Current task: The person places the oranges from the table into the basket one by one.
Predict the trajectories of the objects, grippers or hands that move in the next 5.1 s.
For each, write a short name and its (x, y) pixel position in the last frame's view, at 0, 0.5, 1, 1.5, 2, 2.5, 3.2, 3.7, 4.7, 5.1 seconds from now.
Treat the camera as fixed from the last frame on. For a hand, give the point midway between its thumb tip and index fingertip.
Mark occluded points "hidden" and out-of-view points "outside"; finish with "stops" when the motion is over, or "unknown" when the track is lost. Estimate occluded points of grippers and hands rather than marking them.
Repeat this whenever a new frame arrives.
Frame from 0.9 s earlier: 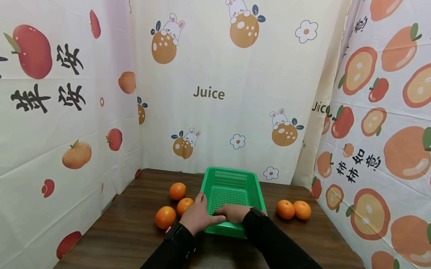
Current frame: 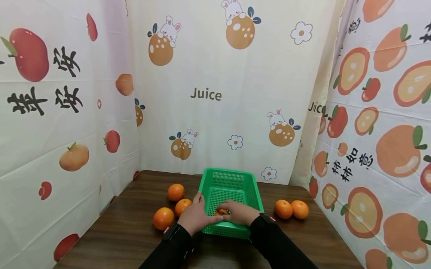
right hand: (216, 217) (227, 219) (241, 219) (264, 204) (276, 206) (277, 205) (277, 209) (273, 214) (261, 224) (261, 232)

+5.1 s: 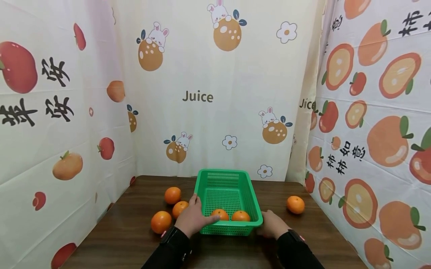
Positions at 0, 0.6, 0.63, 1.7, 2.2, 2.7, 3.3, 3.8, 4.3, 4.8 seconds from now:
orange: hidden hidden hidden (271, 227) (272, 211) (266, 204) (253, 198) (250, 195) (246, 192) (243, 192)
right hand: (258, 230) (258, 233) (258, 234) (264, 230) (267, 211) (261, 203) (248, 196) (245, 194) (241, 191) (237, 193)

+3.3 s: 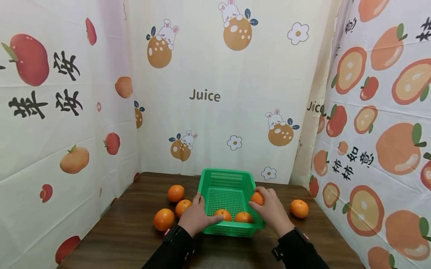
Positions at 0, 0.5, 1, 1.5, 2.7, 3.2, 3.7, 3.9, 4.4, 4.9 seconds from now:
orange: (259, 200) (256, 197) (251, 193) (248, 193) (244, 197) (242, 197) (242, 198) stops
right hand: (252, 198) (250, 195) (245, 192) (242, 194) (239, 197) (236, 199) (236, 200) (236, 201) (236, 204) (236, 204)

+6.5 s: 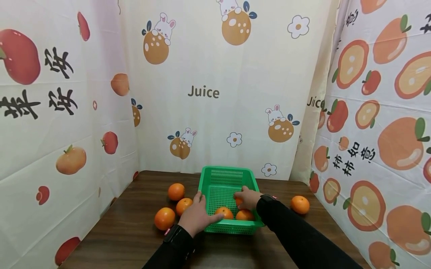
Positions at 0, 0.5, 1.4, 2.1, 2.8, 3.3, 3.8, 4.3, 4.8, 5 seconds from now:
right hand: (236, 206) (238, 206) (237, 206) (242, 206) (255, 208) (271, 206) (282, 204) (290, 196) (293, 201) (295, 203)

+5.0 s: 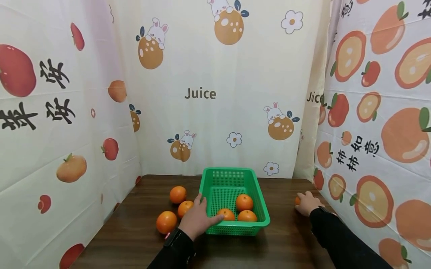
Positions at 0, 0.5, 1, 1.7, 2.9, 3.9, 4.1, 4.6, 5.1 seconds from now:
orange: (302, 202) (297, 210) (286, 216) (278, 220) (281, 206) (263, 197) (260, 197) (253, 195) (248, 193)
right hand: (298, 202) (291, 211) (282, 217) (273, 219) (276, 206) (260, 197) (256, 197) (248, 196) (243, 195)

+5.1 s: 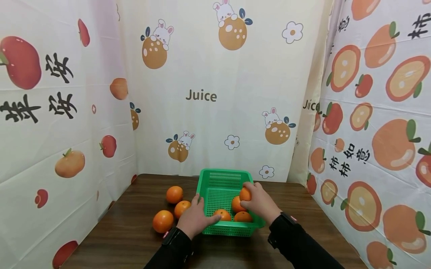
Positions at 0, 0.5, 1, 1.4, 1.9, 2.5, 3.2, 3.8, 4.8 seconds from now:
orange: (247, 194) (244, 195) (243, 196) (240, 197) (235, 198) (232, 198) (230, 198) (226, 201) (224, 206)
right hand: (241, 196) (240, 197) (237, 197) (234, 200) (230, 200) (227, 201) (227, 202) (223, 205) (222, 209)

